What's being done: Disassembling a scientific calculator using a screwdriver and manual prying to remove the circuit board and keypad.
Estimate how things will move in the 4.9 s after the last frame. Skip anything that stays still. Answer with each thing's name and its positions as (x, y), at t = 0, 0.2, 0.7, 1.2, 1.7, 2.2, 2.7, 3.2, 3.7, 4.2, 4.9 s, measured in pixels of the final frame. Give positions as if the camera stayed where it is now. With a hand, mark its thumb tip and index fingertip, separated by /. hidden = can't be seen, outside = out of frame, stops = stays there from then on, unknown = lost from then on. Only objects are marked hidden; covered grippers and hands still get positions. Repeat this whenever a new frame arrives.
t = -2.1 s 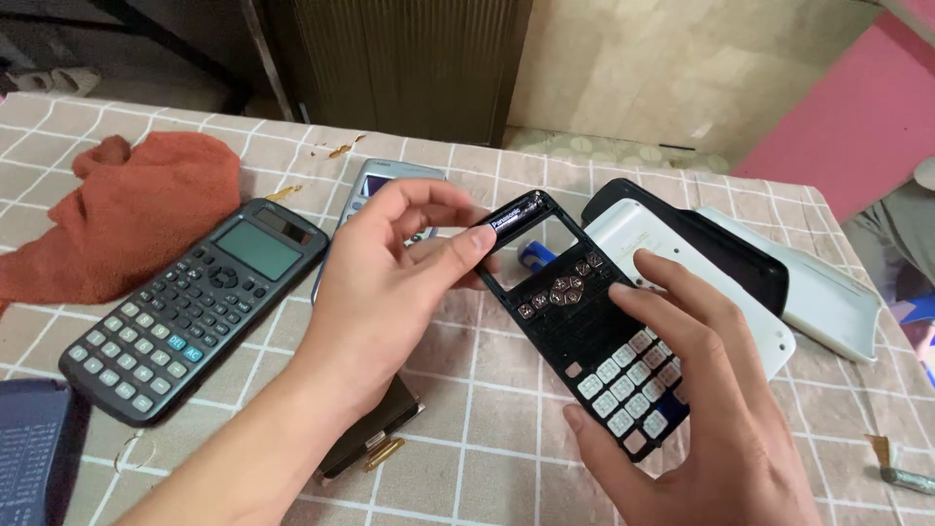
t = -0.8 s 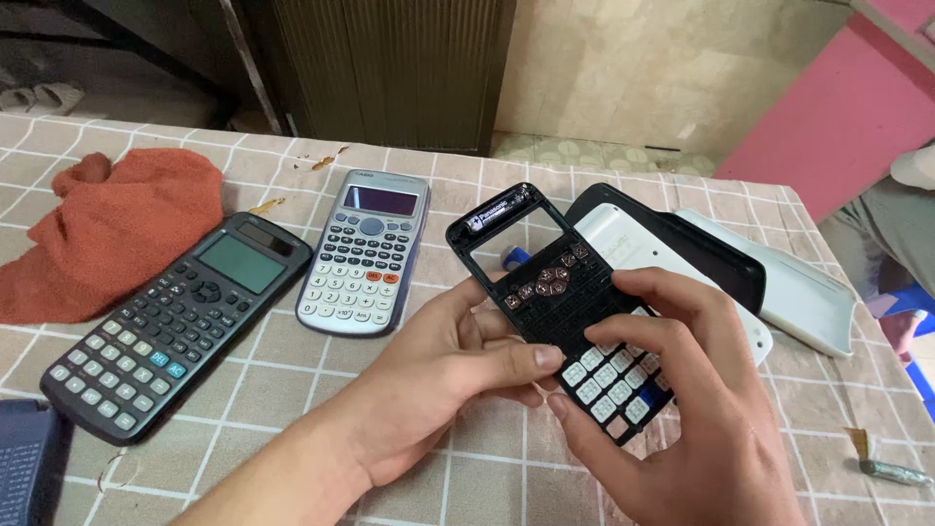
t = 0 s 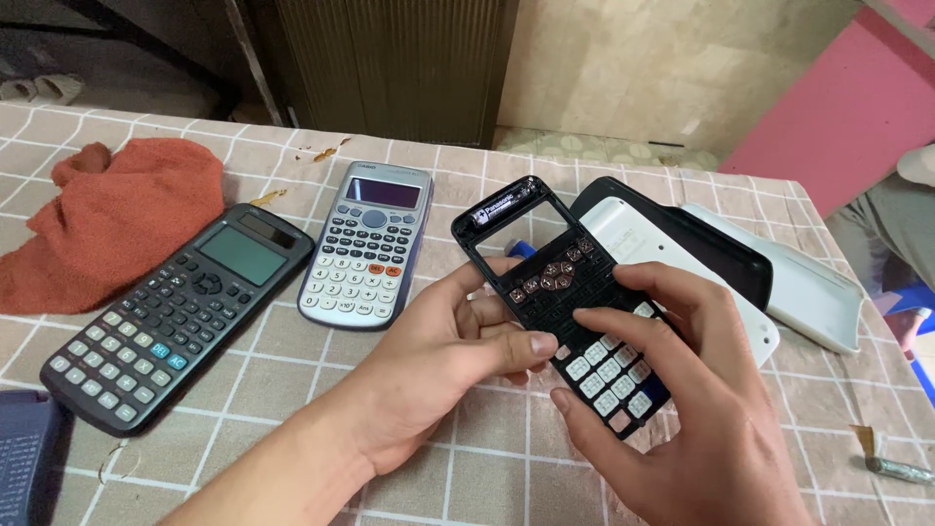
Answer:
black calculator front shell with keys: (570, 304) (570, 306) (572, 302) (582, 300) (582, 299) (590, 296) (591, 293) (593, 300) (581, 308) (573, 315) (569, 318)
small black calculator key: hidden hidden hidden hidden hidden (559, 302) (540, 296) (545, 302) hidden hidden hidden
left hand: (552, 348)/(542, 274) (554, 348)/(546, 277) (545, 339)/(539, 275) (532, 299)/(471, 233) (570, 344)/(559, 320) (549, 311)/(564, 302) (537, 303)/(548, 290) (541, 304)/(553, 296) (562, 342)/(560, 330) (559, 346)/(546, 339) (555, 341)/(543, 338)
right hand: (562, 391)/(579, 311) (562, 390)/(574, 315) (559, 383)/(565, 334) (574, 377)/(573, 323) (573, 377)/(577, 322) (582, 372)/(596, 298) (578, 374)/(610, 286) (573, 378)/(612, 286) (563, 384)/(612, 286) (555, 395)/(598, 298) (553, 395)/(588, 305)

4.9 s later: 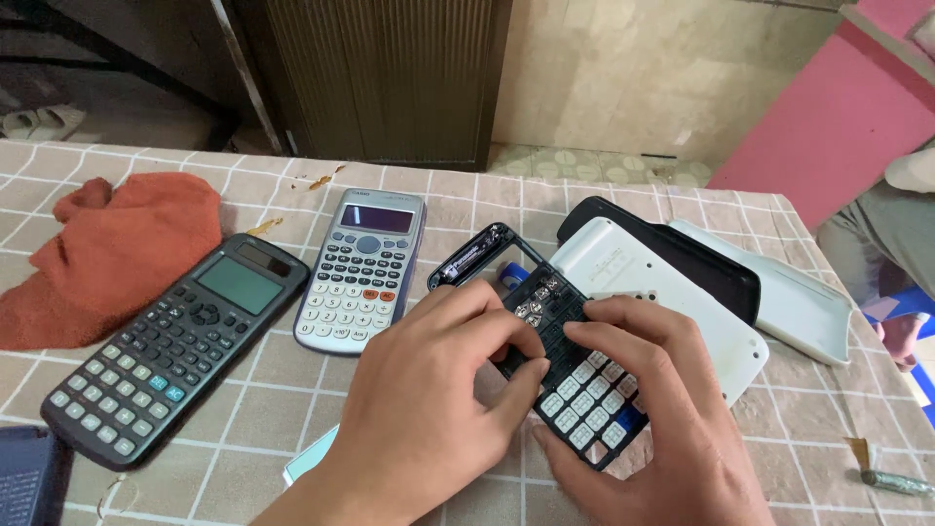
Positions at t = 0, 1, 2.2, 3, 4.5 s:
black calculator front shell with keys: (555, 339) (557, 335) (548, 339) (545, 340) (514, 401)
left hand: (543, 361)/(531, 359) (505, 369)/(556, 344) (464, 273)/(529, 279) (495, 297)/(514, 278) (527, 341)/(505, 351)
right hand: (542, 415)/(572, 326) (542, 418)/(581, 317) (536, 430)/(629, 310) (534, 427)/(615, 307) (505, 495)/(546, 343)

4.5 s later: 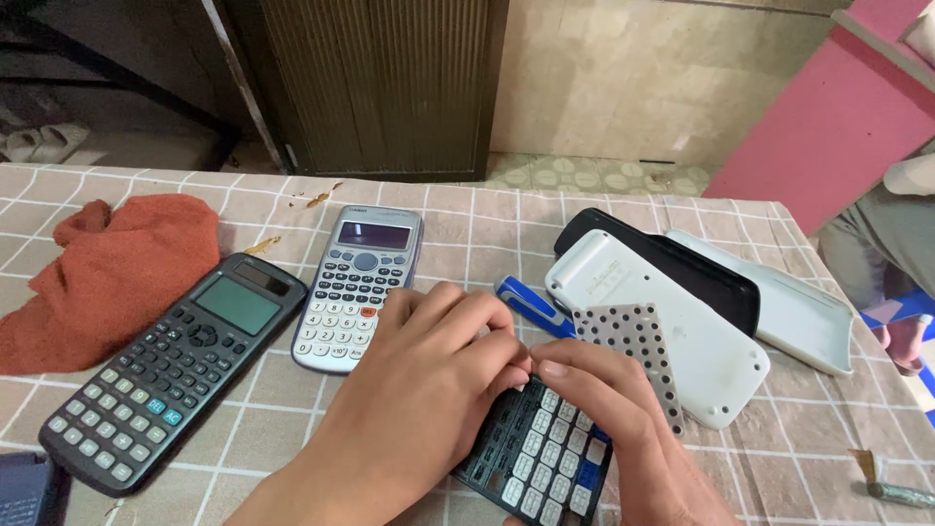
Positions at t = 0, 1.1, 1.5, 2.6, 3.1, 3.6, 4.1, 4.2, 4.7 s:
black calculator front shell with keys: (511, 424) (507, 429) (510, 436) (507, 426) (515, 395) (519, 383) (490, 389) (486, 391) (490, 405)
grey dotted rubber keypad membrane: (634, 354) (634, 354) (634, 354) (634, 354) (634, 354) (634, 354) (627, 375) stops
left hand: (525, 361)/(503, 371) (525, 380)/(506, 386) (544, 402)/(512, 388) (526, 373)/(504, 379) (473, 312)/(484, 289) (432, 273)/(452, 272) (422, 270)/(446, 267) (423, 271)/(447, 271) (436, 280)/(463, 275)
right hand: (503, 524)/(542, 367) outside/(544, 358) (508, 522)/(540, 359) (503, 524)/(537, 361) (522, 479)/(553, 346) (514, 481)/(566, 341) (629, 337)/(652, 289) (625, 346)/(642, 297) (623, 347)/(622, 304)

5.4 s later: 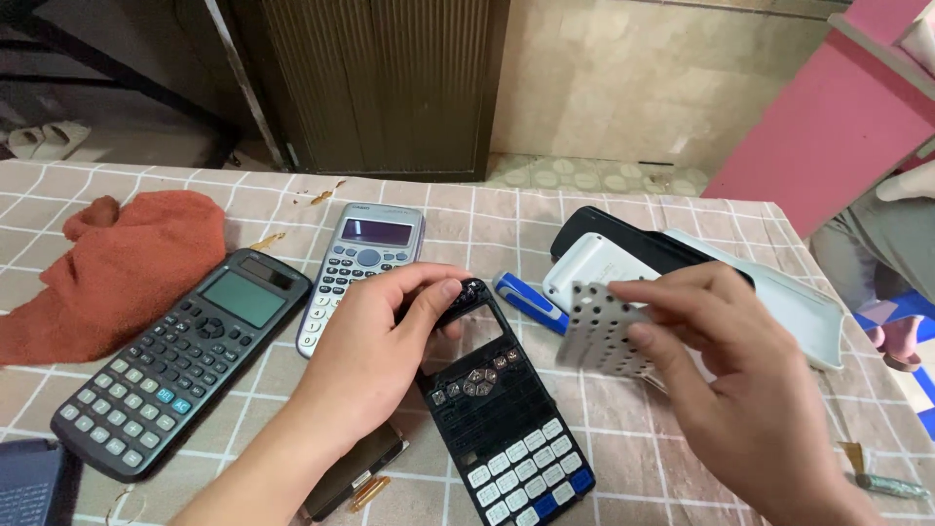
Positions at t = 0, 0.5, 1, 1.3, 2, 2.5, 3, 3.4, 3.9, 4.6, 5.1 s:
black calculator front shell with keys: (494, 412) (499, 420) (495, 410) (502, 412) (504, 421) (508, 433) (511, 434) (506, 428) (503, 418) (495, 404) (495, 399)
grey dotted rubber keypad membrane: (606, 332) (600, 410) (546, 457) (538, 471) (534, 474) (529, 467) (527, 469) (519, 464) (505, 449) (496, 433) (496, 418)
left hand: (455, 282)/(479, 283) (466, 287)/(492, 291) (481, 298)/(507, 304) (488, 304)/(513, 308) (495, 310)/(521, 313) (494, 309)/(522, 314) (498, 311)/(523, 316) (489, 302)/(517, 306) (464, 285)/(495, 283) (447, 271)/(485, 273) (440, 271)/(479, 269)
right hand: (641, 330)/(615, 290) (628, 372)/(632, 315) (589, 460)/(572, 353) (555, 444)/(554, 372) (557, 441)/(554, 404) (549, 440)/(552, 390) (542, 442)/(546, 407) (532, 454)/(536, 410) (517, 469)/(512, 419) outside/(466, 421) (493, 523)/(462, 415)

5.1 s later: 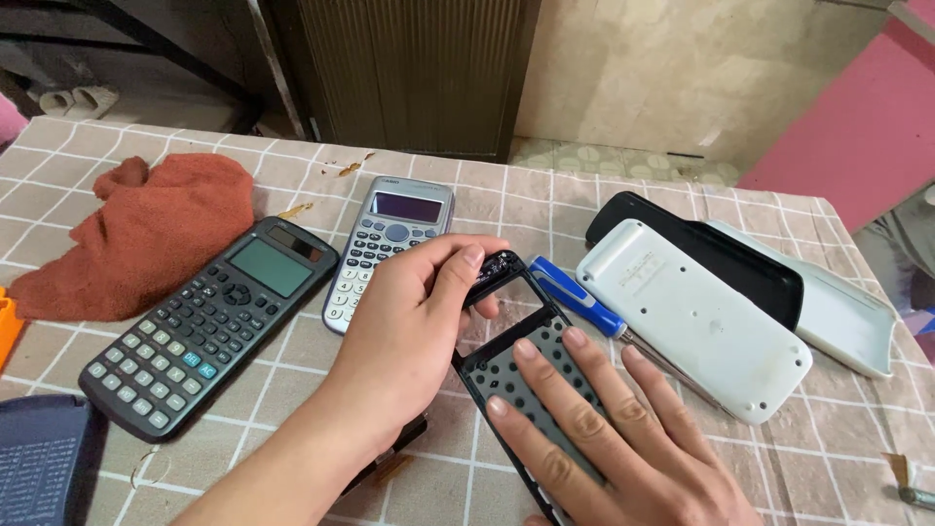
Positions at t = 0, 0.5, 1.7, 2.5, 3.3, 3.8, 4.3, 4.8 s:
black calculator front shell with keys: (529, 386) (533, 388) (560, 366) (570, 350) (601, 361) stops
grey dotted rubber keypad membrane: (535, 406) (539, 399) (539, 352) hidden hidden hidden hidden hidden
left hand: (476, 250)/(515, 250) (479, 254)/(522, 253) (548, 396)/(541, 332) (569, 366)/(518, 314) (531, 302)/(498, 307) (538, 301)/(479, 313) (532, 297)/(490, 312) (529, 298)/(498, 273)
right hand: (525, 514)/(495, 401) (534, 522)/(504, 397) (620, 454)/(552, 353) (654, 392)/(567, 338) (706, 341)/(611, 318) (713, 318)/(611, 309) (706, 320)/(603, 307) unknown

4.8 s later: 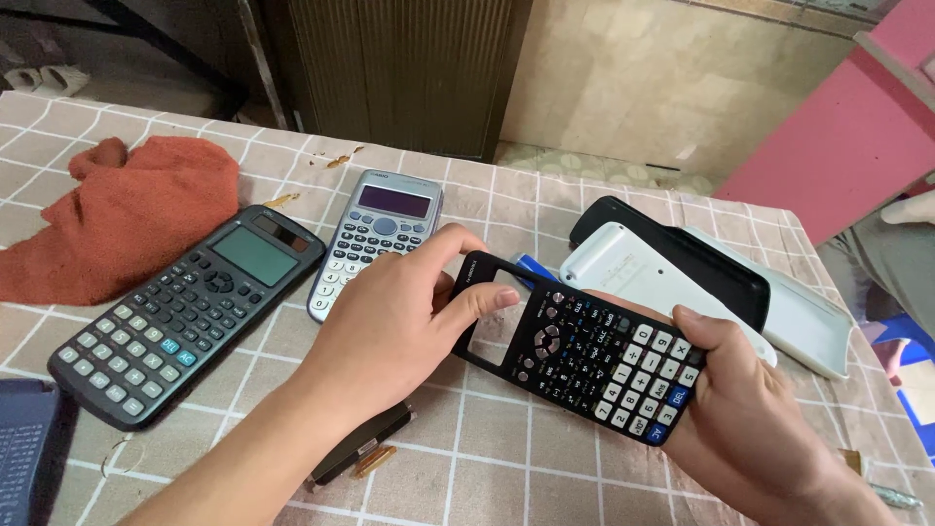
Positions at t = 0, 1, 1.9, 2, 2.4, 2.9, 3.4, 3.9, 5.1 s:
left hand: (515, 291)/(485, 267) (510, 291)/(478, 272) (514, 294)/(478, 281) (514, 295)/(479, 282) (515, 295)/(476, 287) (514, 297)/(479, 275) (514, 299)/(480, 274) (514, 300)/(477, 284) (511, 294)/(479, 274)

